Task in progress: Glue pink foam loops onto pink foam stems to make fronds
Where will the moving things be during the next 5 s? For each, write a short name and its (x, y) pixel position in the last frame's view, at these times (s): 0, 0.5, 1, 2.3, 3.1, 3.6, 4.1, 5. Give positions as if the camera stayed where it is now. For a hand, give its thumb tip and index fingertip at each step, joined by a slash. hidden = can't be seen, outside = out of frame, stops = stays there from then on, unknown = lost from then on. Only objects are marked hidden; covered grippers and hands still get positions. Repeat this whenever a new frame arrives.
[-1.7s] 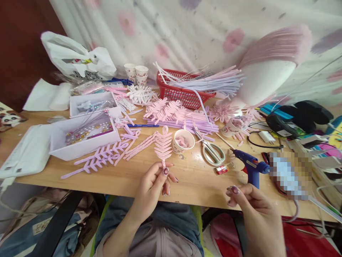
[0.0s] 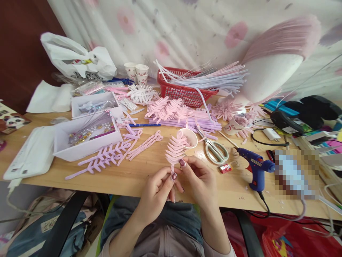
pink frond with looped leaves: (176, 150) (166, 147) (161, 145) (171, 146) (167, 145) (167, 145) stops
blue hot glue gun: (256, 165) (256, 165) hidden (258, 169) (248, 170) stops
left hand: (177, 172)/(182, 174) (171, 170)/(174, 170) (169, 168)/(169, 170) (175, 173)/(173, 175) (172, 176)/(168, 175) (173, 177)/(168, 175) unknown
right hand: (181, 161)/(179, 161) (246, 176)/(262, 195) unknown

